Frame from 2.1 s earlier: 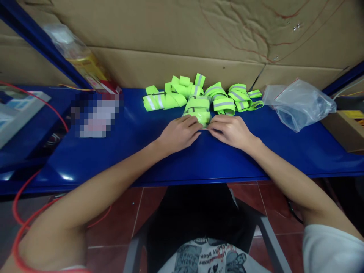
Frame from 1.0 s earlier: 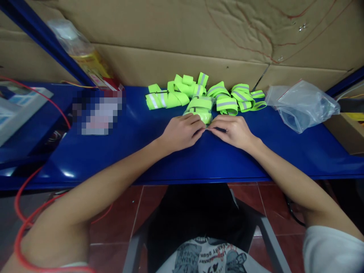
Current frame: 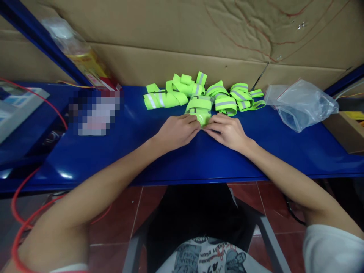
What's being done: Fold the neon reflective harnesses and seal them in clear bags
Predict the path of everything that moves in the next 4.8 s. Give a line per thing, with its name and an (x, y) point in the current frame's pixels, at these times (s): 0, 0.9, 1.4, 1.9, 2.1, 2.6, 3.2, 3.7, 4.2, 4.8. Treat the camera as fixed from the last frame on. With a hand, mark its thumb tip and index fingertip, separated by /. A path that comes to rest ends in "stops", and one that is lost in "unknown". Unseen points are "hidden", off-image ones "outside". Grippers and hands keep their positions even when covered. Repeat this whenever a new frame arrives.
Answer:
clear bag with folded neon harness: (199, 109) (199, 110) (199, 110) (201, 111) (202, 110) (202, 109) (203, 110) (204, 110) (204, 112) (205, 119)
left hand: (198, 128)/(196, 129) (196, 128)/(194, 128) (192, 128)/(192, 129) (195, 127)/(197, 129) (196, 126)/(198, 127) (198, 127)/(198, 128) (194, 127)/(195, 130) (199, 127)/(199, 129) (202, 120)/(200, 120) (206, 119)/(200, 121)
right hand: (206, 129)/(203, 130) (208, 127)/(206, 130) (207, 127)/(205, 130) (204, 128)/(204, 130) (205, 127)/(205, 128) (205, 126)/(205, 130) (206, 128)/(205, 129) (210, 126)/(208, 129) (212, 123)/(206, 112) (213, 121)/(208, 119)

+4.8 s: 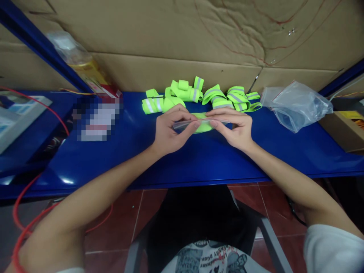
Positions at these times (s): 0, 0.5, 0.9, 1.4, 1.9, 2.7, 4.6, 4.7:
clear bag with folded neon harness: (201, 122) (201, 124) (202, 121) (202, 121) (197, 124) (186, 142) (157, 100) (157, 100)
neon reflective harness: (162, 104) (162, 104) (162, 104) (162, 104) (162, 104) (164, 103) (196, 145) (197, 147)
left hand: (202, 123)/(198, 125) (206, 129)/(202, 125) (204, 123)/(199, 121) (199, 127)/(196, 101) (199, 120)/(192, 128) (169, 111)/(165, 95) (193, 114)/(181, 131) (195, 115)/(186, 131)
right hand: (209, 124)/(205, 122) (206, 127)/(203, 126) (211, 120)/(210, 119) (222, 110)/(218, 112) (210, 118)/(211, 100) (203, 149)/(191, 132) (196, 142)/(184, 132) (196, 141)/(186, 137)

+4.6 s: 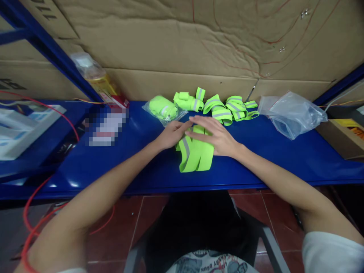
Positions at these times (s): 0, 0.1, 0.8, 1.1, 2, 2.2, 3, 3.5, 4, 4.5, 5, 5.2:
neon reflective harness: (195, 150) (196, 153) (214, 123) (218, 123) (218, 107) (218, 104) (197, 133) (197, 134) (201, 135) (203, 137) (199, 135) (201, 134)
left hand: (194, 122)/(183, 137) (195, 123)/(187, 137) (208, 151)/(209, 128) (210, 178)/(204, 157) (205, 143)/(189, 136) (205, 136)/(189, 126) (185, 169)/(194, 151) (183, 134)/(166, 125) (188, 116)/(182, 133) (216, 176)/(213, 155) (211, 177)/(210, 159) (208, 176)/(207, 156)
right hand: (196, 148)/(185, 138) (196, 147)/(186, 143) (220, 104)/(220, 103) (228, 95)/(227, 95) unknown

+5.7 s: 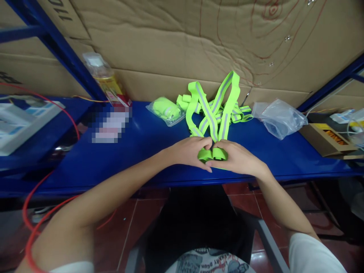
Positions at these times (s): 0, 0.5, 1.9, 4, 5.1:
neon reflective harness: (213, 127) (212, 126) (213, 138) (193, 156) (198, 152)
left hand: (213, 173)/(204, 152) (215, 168)/(204, 152) (199, 144)/(206, 145) (176, 102)/(194, 119) (197, 134)/(194, 120)
right hand: (206, 164)/(216, 157) (204, 172)/(208, 142) (219, 162)/(209, 157) (206, 114)/(207, 115) (203, 128)/(210, 125)

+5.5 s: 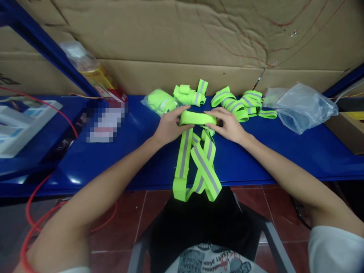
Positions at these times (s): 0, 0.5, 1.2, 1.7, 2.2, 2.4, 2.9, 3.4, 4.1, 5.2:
neon reflective harness: (197, 149) (197, 153) (199, 155) (206, 156) (200, 157) (201, 156) (197, 154) (197, 150) (194, 150) (200, 144)
left hand: (194, 126)/(191, 107) (192, 126)/(200, 121) (192, 124)/(200, 121) (191, 122)/(198, 120) (191, 122)/(198, 120) (191, 122)/(199, 119) (189, 122)/(198, 119) (190, 124)/(198, 119) (196, 125)/(200, 106) (200, 121)/(194, 112)
right hand: (206, 125)/(203, 113) (209, 120)/(209, 117) (199, 136)/(206, 135) (214, 149)/(220, 132) (206, 189)/(204, 163) (213, 185)/(217, 170) (208, 143)/(201, 142) (201, 124)/(210, 117) (204, 130)/(203, 122) (211, 118)/(209, 104)

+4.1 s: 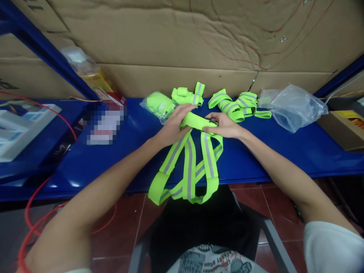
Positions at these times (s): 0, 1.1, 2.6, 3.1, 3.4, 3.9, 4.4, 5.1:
neon reflective harness: (192, 150) (199, 144) (194, 151) (195, 151) (195, 151) (196, 152) (190, 153) (191, 153)
left hand: (194, 126)/(198, 107) (198, 122)/(192, 114) (191, 130)/(193, 126) (192, 136)/(193, 130) (193, 133)/(194, 118) (190, 130)/(195, 122) (193, 135)/(197, 115) (190, 136)/(193, 120)
right hand: (202, 130)/(201, 122) (209, 119)/(206, 105) (206, 134)/(204, 128) (205, 140)/(203, 122) (206, 134)/(205, 125) (205, 136)/(201, 118) (206, 134)/(207, 127) (201, 138)/(203, 129)

